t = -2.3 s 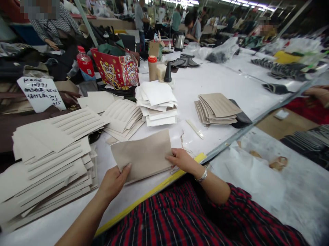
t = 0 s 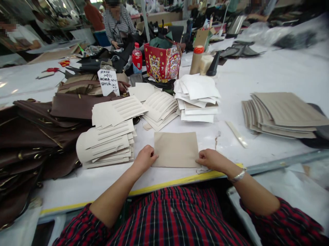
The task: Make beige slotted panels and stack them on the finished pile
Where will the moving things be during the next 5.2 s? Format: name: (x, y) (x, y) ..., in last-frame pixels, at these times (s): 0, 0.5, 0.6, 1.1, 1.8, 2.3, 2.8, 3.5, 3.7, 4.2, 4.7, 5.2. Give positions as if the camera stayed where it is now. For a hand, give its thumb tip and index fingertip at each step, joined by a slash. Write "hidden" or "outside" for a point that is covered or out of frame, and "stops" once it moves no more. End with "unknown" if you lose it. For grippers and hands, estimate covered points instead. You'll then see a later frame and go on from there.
left hand: (157, 155)/(154, 157) (192, 172)/(199, 168) (191, 172)/(198, 167) (195, 171)/(201, 167) (198, 162)/(196, 161) (195, 162)/(196, 158) (166, 159)/(173, 154) (155, 170)/(158, 162) (168, 163)/(170, 161) (176, 159)/(174, 154) (173, 151)/(172, 147) (166, 143)/(163, 141)
right hand: (198, 160)/(203, 163) (199, 160)/(201, 161) (199, 159)/(202, 163) (198, 152)/(202, 156) (199, 142)/(198, 143) (196, 135)/(197, 138) (202, 154)/(195, 149) (196, 172)/(186, 165) (188, 163)/(181, 157) (183, 157)/(180, 152) (182, 149)/(181, 147) (182, 142)/(183, 141)

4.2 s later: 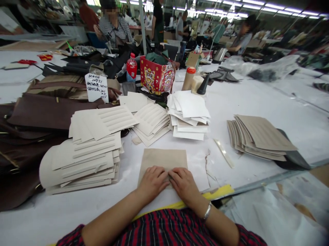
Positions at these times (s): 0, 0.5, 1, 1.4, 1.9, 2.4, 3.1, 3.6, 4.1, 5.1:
beige leather panel: (164, 165) (165, 164) (164, 167) (166, 166) (166, 168) (165, 167) (163, 168) (167, 169) (166, 170) (151, 171)
cream creasing stick: (224, 153) (224, 153) (224, 153) (224, 153) (224, 153) (224, 153) (211, 143) (219, 154) (195, 143) (214, 179)
left hand: (167, 181)/(165, 174) (163, 171)/(162, 165) (157, 161)/(154, 159) (164, 161)/(165, 153) (156, 161)/(156, 151) (157, 158)/(158, 149) (150, 201)/(155, 185) (168, 168)/(163, 152) (168, 181)/(164, 160) (178, 199)/(184, 180)
right hand: (174, 179)/(171, 172) (173, 169)/(173, 166) (174, 161)/(175, 160) (170, 157)/(166, 152) (187, 155)/(182, 151) (180, 178)/(177, 166) (210, 152)/(213, 145) (228, 163)/(227, 160) (191, 143)/(193, 148) (206, 181)/(203, 180)

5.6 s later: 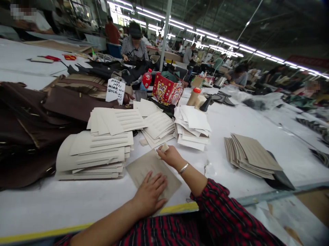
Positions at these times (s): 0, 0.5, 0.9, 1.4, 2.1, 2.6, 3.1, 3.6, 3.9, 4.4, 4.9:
beige leather panel: (152, 174) (152, 173) (153, 174) (156, 175) (157, 177) (157, 179) (156, 177) (155, 177) (153, 179) (153, 178) (153, 181)
cream creasing stick: (164, 148) (170, 151) (170, 149) (188, 177) (181, 180) (183, 182) (180, 186) (176, 183) (160, 159) (161, 174) (158, 167)
right hand: (160, 152)/(160, 156) (162, 152)/(163, 154) (162, 151)/(162, 152) (180, 178)/(180, 181) (175, 179)/(175, 182) (175, 180)/(175, 183) (171, 182)/(171, 184) (167, 183)/(168, 186) (154, 163)/(155, 165) (155, 173)/(155, 176) (151, 170)/(152, 171)

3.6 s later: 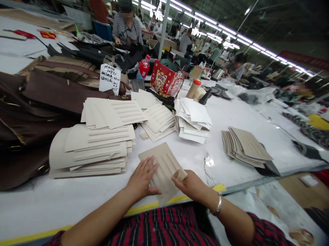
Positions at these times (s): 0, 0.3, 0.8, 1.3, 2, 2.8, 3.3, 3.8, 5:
beige leather panel: (162, 172) (162, 173) (162, 171) (164, 172) (165, 170) (171, 174) (217, 156) (252, 142) (252, 142)
cream creasing stick: (180, 176) (163, 153) (166, 168) (162, 161) (176, 175) (204, 187) (214, 164) (222, 149) (220, 153)
cream ribbed backing sheet: (159, 117) (159, 117) (159, 117) (159, 117) (159, 117) (159, 117) (159, 117) (161, 116) (150, 106)
left hand: (160, 194)/(158, 166) (161, 193)/(155, 160) (161, 194)/(154, 159) (155, 184)/(148, 158) (155, 186)/(149, 158) (159, 181)/(156, 166) unknown
right hand: (173, 177)/(173, 179) (159, 157)/(158, 159) (160, 168)/(160, 170) (156, 164)/(156, 166) (164, 178)/(165, 183) (198, 176)/(197, 180) unknown

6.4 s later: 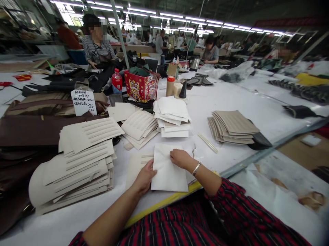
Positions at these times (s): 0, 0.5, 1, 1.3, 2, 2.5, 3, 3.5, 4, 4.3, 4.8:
cream ribbed backing sheet: (140, 166) (140, 166) (140, 166) (140, 166) (140, 166) (140, 166) (140, 166) (140, 166) (140, 166) (140, 172) (154, 174)
beige leather panel with white back: (170, 167) (171, 166) (171, 161) (170, 161) (169, 169) (169, 168) (170, 167) (170, 166) (171, 152) (149, 145) (159, 142)
translucent white release paper: (170, 167) (172, 166) (171, 162) (170, 161) (175, 161) (212, 157) hidden hidden hidden hidden hidden
left hand: (160, 171)/(158, 158) (160, 167)/(160, 161) (156, 167)/(162, 166) (163, 183)/(162, 184) (160, 176)/(162, 175) unknown
right hand: (172, 157)/(173, 158) (170, 168)/(171, 161) (164, 182)/(165, 187) (164, 180)/(162, 184) (173, 166)/(170, 170) (225, 159)/(220, 163) unknown

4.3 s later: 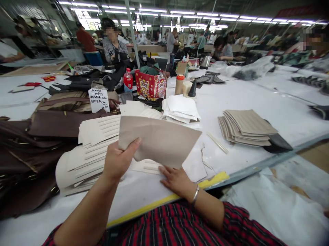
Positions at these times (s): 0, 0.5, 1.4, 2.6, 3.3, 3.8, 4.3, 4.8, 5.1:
cream ribbed backing sheet: (149, 167) (163, 169) hidden hidden hidden hidden hidden hidden hidden
beige leather panel with white back: (158, 141) (169, 139) (162, 157) (161, 160) (161, 160) (160, 158) (161, 158) stops
left hand: (138, 142)/(138, 138) (153, 138)/(153, 136) (151, 161)/(148, 155) (143, 166)/(143, 159) (142, 166)/(142, 156) (177, 183)/(182, 175) (180, 179)/(181, 177) (179, 170)/(178, 172) (178, 174)/(179, 175)
right hand: (163, 184)/(161, 169) (184, 155)/(179, 149) (181, 170)/(186, 172) (179, 169)/(183, 173) (179, 170)/(183, 173) (180, 169)/(183, 171) (180, 155)/(182, 156) (182, 162)/(186, 162) (182, 165)/(185, 165)

